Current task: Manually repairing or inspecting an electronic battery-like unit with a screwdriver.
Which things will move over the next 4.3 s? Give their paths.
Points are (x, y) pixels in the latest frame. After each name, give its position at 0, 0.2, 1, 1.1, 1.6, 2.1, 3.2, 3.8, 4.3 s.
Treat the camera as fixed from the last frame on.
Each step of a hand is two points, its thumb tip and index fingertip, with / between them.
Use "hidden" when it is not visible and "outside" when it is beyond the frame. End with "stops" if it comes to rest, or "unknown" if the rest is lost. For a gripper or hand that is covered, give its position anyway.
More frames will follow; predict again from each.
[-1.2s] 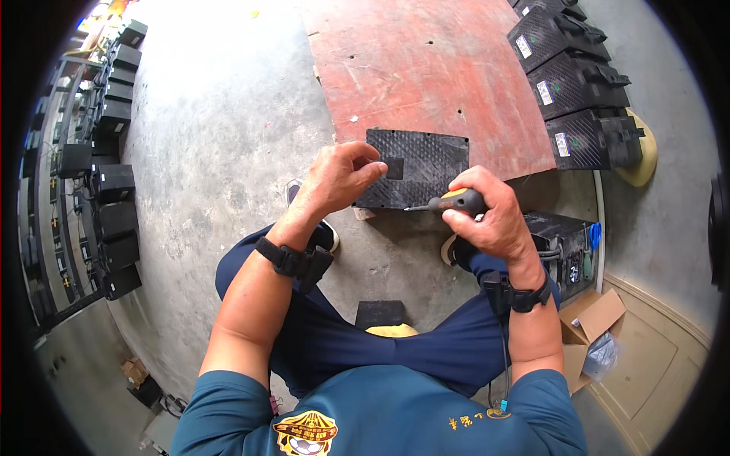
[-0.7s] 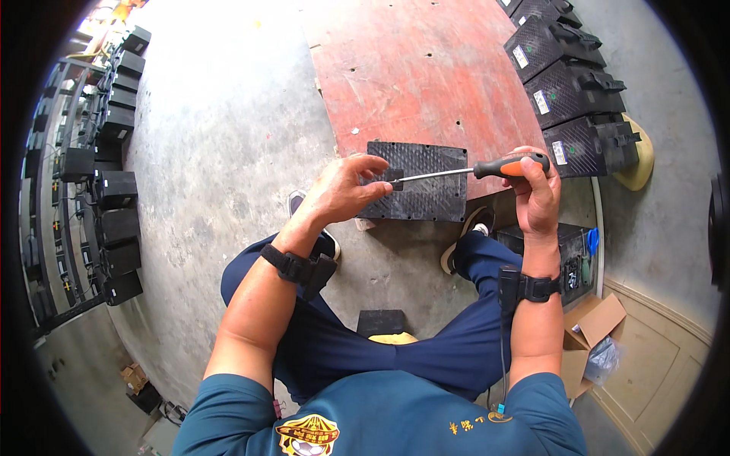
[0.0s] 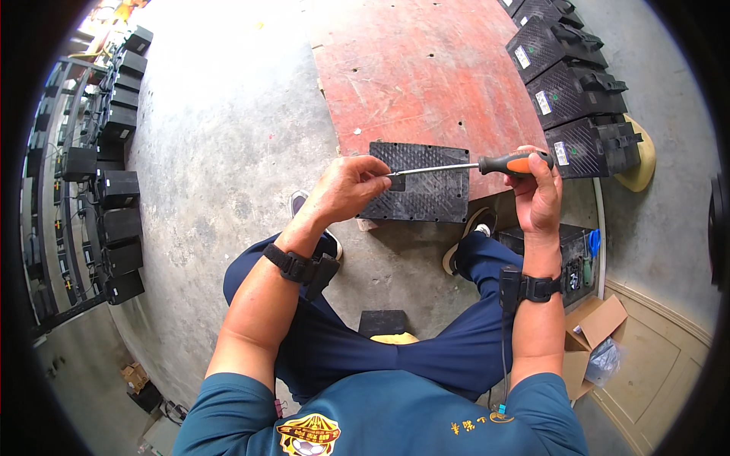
right hand: (536, 156)/(524, 148) (536, 156)/(524, 148) (532, 157)/(522, 147) (531, 158)/(521, 148) (530, 158)/(521, 148) (530, 159)/(521, 146) (552, 154)/(532, 145) (547, 153)/(528, 145) (537, 157)/(525, 146)

